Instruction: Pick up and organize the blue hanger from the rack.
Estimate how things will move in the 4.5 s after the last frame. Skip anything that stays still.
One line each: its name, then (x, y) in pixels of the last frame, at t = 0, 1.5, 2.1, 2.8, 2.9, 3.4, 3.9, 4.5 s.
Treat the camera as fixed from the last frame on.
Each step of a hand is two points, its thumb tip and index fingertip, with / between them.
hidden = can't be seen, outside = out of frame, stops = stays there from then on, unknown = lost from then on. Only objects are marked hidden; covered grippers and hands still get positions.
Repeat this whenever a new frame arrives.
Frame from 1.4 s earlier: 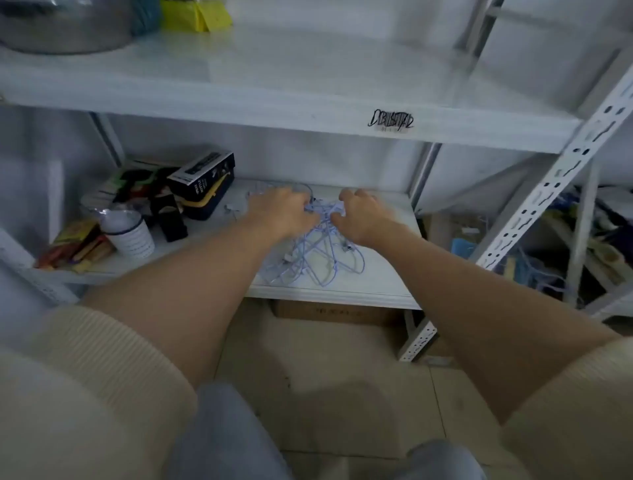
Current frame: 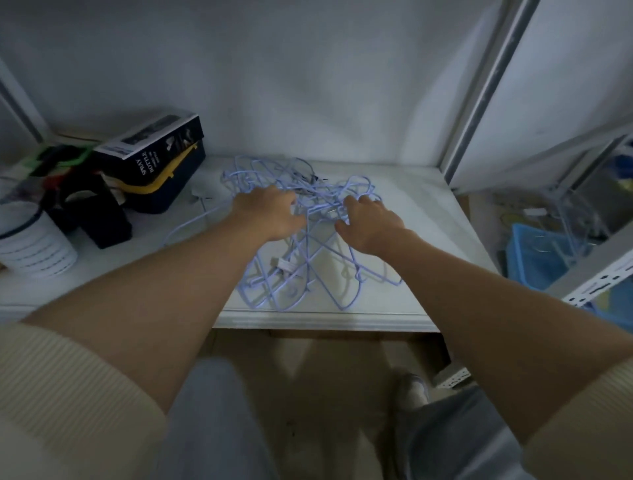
blue plastic hanger: hidden (340, 227) (334, 190) (255, 195) (249, 203) (234, 187) (230, 183) (240, 188)
blue plastic hanger: (326, 247) (326, 247) (326, 247) (326, 247) (326, 247) (329, 234) (332, 213) (390, 154)
left hand: (306, 217)/(291, 198) (280, 192)/(279, 187) (328, 137)/(325, 138) (271, 110)/(276, 126) (262, 119)/(264, 138) (242, 112)/(247, 126) (242, 104)/(245, 120) (265, 103)/(265, 123)
right hand: (337, 219)/(348, 203) (356, 198)/(345, 187) (356, 153)/(341, 144) (343, 160)/(347, 147) (345, 173)/(350, 167) (328, 214)/(344, 203) (352, 182)/(346, 189) (394, 135)/(396, 161)

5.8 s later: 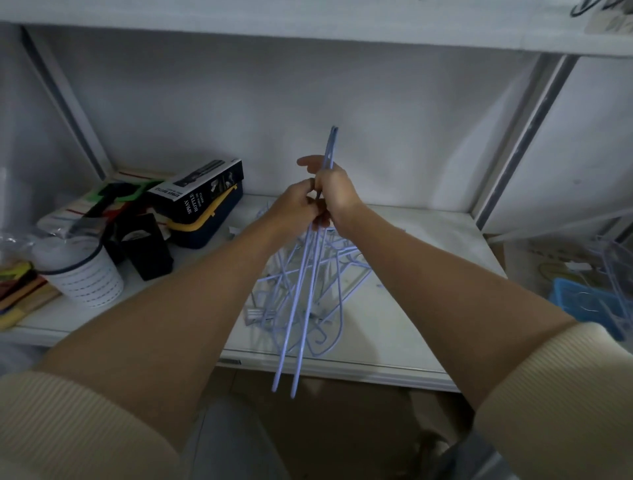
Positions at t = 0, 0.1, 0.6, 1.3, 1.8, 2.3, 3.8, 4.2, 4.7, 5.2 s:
blue plastic hanger: (321, 292) (321, 292) (310, 272) (332, 267) (351, 238) (405, 228) hidden hidden hidden hidden
blue plastic hanger: hidden hidden (286, 254) (286, 254) (286, 254) (286, 254) (286, 254) (286, 254) (280, 259) (302, 251)
bunch of blue plastic hangers: hidden (299, 250) (248, 247) (253, 251) (257, 241) (261, 239) (252, 247) (241, 252) (235, 256) (240, 246)
left hand: (317, 205)/(328, 202) (306, 196)/(317, 203) (248, 189)/(259, 191) (257, 197)/(269, 201) (264, 178)/(278, 181) (274, 173)/(289, 178) (255, 191)/(259, 184) (243, 204)/(249, 203) (238, 209)/(245, 206) (243, 197)/(251, 196)
right hand: (322, 184)/(299, 165) (313, 184)/(293, 166) (328, 238)/(327, 244) (346, 225)/(343, 233) (351, 187)/(341, 192) (393, 181)/(400, 208) (308, 194)/(299, 188) (293, 220)/(289, 225) (278, 232)/(289, 231) (301, 212)/(304, 212)

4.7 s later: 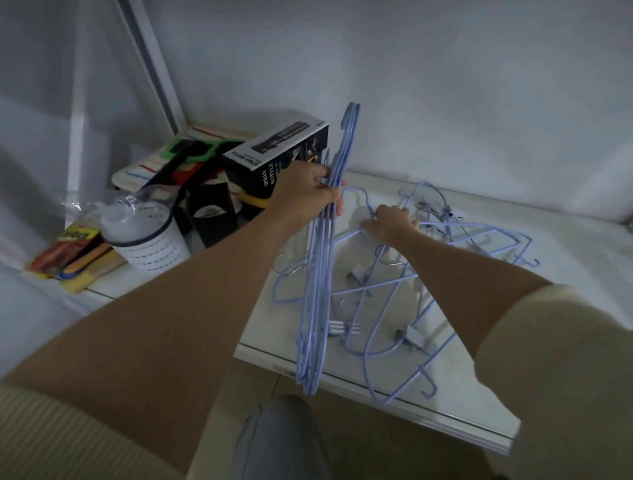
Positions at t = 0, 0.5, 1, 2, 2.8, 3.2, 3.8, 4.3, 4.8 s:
blue plastic hanger: (371, 259) (408, 257) (533, 242) (444, 290) hidden hidden hidden hidden hidden
blue plastic hanger: (430, 302) (430, 302) (430, 302) (430, 302) (450, 312) (485, 266) outside (515, 288) (490, 286)
bunch of blue plastic hangers: (322, 252) (331, 243) (365, 245) (405, 263) (338, 254) (348, 256) (398, 256) (445, 262) (424, 262)
left hand: (333, 192)/(343, 190) (343, 177)/(355, 177) (377, 171)/(391, 167) (431, 193)/(443, 184) (352, 193)/(361, 192) (364, 189)/(371, 188) (427, 183)/(431, 186) (488, 186)/(485, 175) (457, 192)/(462, 171)
right hand: (366, 220)/(377, 220) (404, 201)/(404, 200) (561, 163)/(558, 153) (439, 174)/(416, 177) (414, 258)/(409, 255) (447, 189)/(443, 197) outside/(620, 146) (498, 180)/(468, 184) (470, 179)/(439, 169)

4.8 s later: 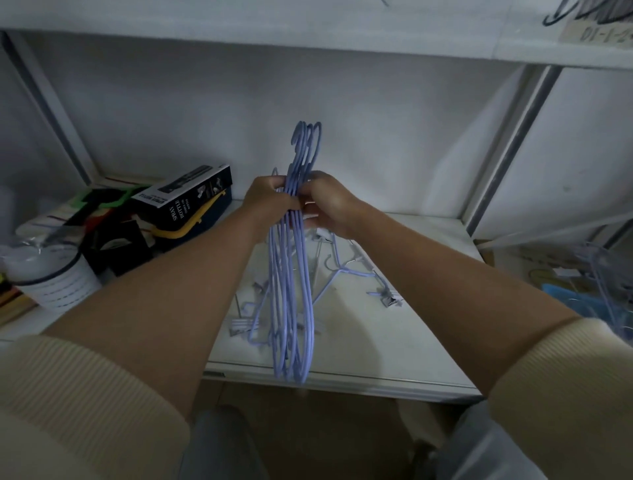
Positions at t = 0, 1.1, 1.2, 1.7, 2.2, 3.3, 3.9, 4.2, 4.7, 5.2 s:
blue plastic hanger: (318, 272) (307, 262) (312, 246) (346, 212) (372, 201) (324, 252) hidden hidden hidden hidden
bunch of blue plastic hangers: (290, 257) (253, 260) (250, 256) (246, 257) (256, 256) (283, 258) (286, 264) (299, 264) (307, 254) (322, 237)
left hand: (301, 205)/(303, 191) (267, 214)/(272, 210) (263, 210)/(269, 206) (257, 204)/(264, 198) (263, 201)/(269, 198) (291, 200)/(295, 192) (305, 221)/(312, 205) (327, 230)/(333, 211) (293, 226)/(296, 212) (290, 204)/(286, 206)
right hand: (304, 195)/(290, 191) (352, 258)/(347, 252) (356, 247)/(349, 239) (393, 226)/(375, 201) (391, 212)/(393, 211) (310, 198)/(304, 201) (282, 191)/(287, 189) (299, 162)/(290, 173) (315, 145)/(306, 159) (312, 206)/(328, 192)

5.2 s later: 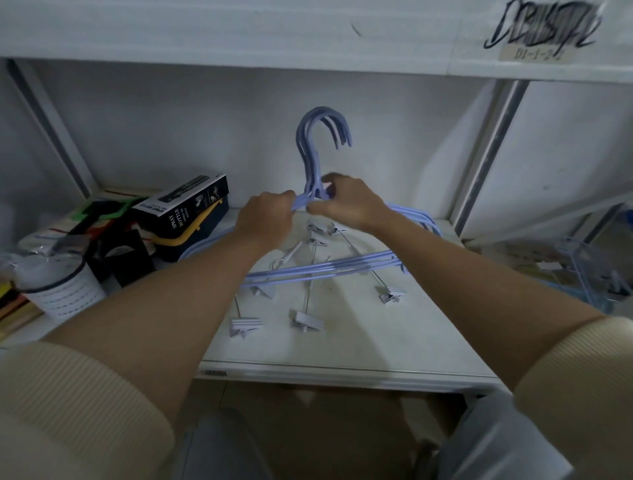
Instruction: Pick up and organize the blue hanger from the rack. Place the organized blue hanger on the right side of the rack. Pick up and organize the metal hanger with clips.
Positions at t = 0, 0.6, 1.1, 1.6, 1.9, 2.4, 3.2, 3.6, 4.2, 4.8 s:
bunch of blue plastic hangers: (315, 236) (322, 246) (386, 236) (438, 271) (453, 290) (443, 296) (440, 280) stops
metal hanger with clips: (311, 279) (311, 279) (311, 279) (311, 279) (311, 279) (311, 279) (311, 279) (311, 279) (312, 279) (296, 259)
left hand: (285, 208)/(281, 209) (296, 214)/(303, 221) (337, 216)/(303, 200) (412, 264)/(396, 247) (428, 276)/(412, 260) (418, 276)/(410, 270) (387, 259)/(376, 246) (260, 261)/(258, 256) (250, 269)/(252, 266) (288, 237)/(291, 243)
right hand: (305, 208)/(319, 195) (346, 210)/(356, 214) (420, 229)/(426, 240) (476, 269)/(472, 268) (485, 293)/(483, 289) (478, 292)/(479, 289) (445, 271)/(449, 260) (344, 264)/(344, 260) (305, 275)/(305, 273) (293, 245)/(294, 250)

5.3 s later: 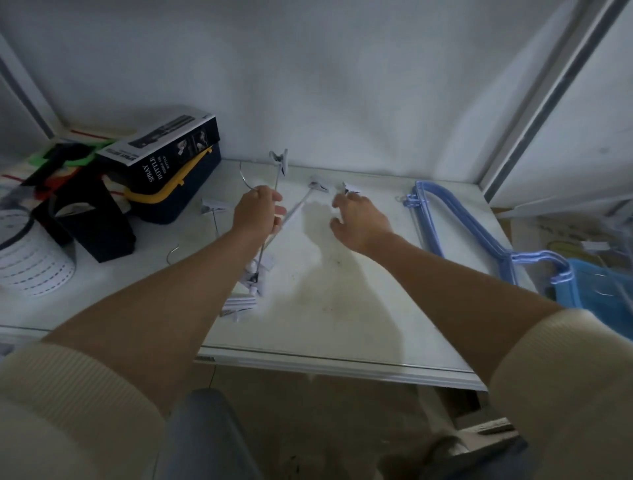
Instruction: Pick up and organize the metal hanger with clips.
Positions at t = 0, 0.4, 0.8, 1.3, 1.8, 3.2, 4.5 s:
metal hanger with clips: (267, 220) (261, 227) (263, 223) (252, 215) (201, 230) (204, 226) (154, 240)
metal hanger with clips: (371, 220) (373, 227) (378, 210) (276, 214) (219, 231) (215, 225) (162, 239)
metal hanger with clips: (293, 213) (293, 213) (293, 213) (293, 213) (284, 218) (230, 220) (168, 238)
metal hanger with clips: (222, 249) (222, 249) (222, 249) (222, 249) (222, 249) (222, 249) (257, 229)
left hand: (265, 195)/(281, 201) (263, 198)/(275, 211) (263, 195)/(277, 204) (254, 202)/(264, 187) (207, 201)/(212, 211) (212, 181)/(225, 196) (160, 199)/(169, 215)
right hand: (335, 217)/(336, 204) (373, 235)/(365, 227) (378, 212)/(368, 206) (276, 208)/(263, 205) (281, 214)/(281, 208) (230, 199)/(221, 201) (258, 223)/(245, 219)

